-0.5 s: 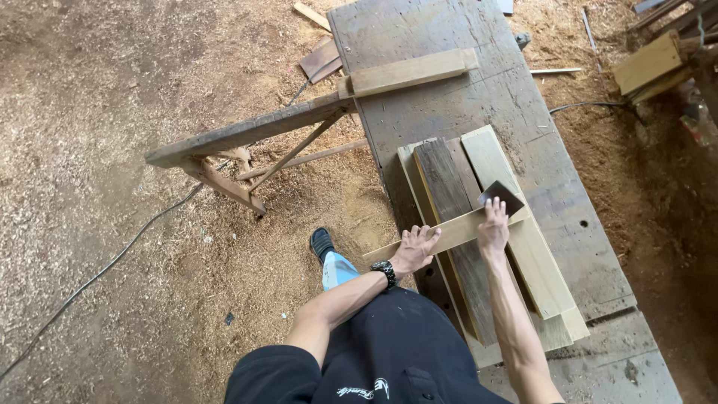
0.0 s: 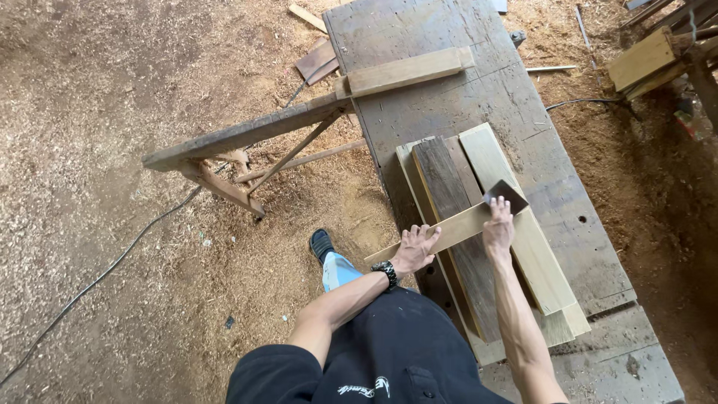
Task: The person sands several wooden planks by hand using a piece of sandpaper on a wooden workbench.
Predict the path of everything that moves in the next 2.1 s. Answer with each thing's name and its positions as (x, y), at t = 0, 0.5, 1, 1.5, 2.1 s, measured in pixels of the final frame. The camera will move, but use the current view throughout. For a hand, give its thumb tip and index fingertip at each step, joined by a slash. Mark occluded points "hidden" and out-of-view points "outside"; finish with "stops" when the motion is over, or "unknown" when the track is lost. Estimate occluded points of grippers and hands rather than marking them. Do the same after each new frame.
dark square piece of sandpaper: (506, 199) (498, 200) (490, 206) (499, 206) (499, 211)
right hand: (497, 215)/(492, 192) (485, 220)/(483, 196) (473, 222)/(474, 204) (491, 225)/(485, 202) (491, 226)/(488, 206)

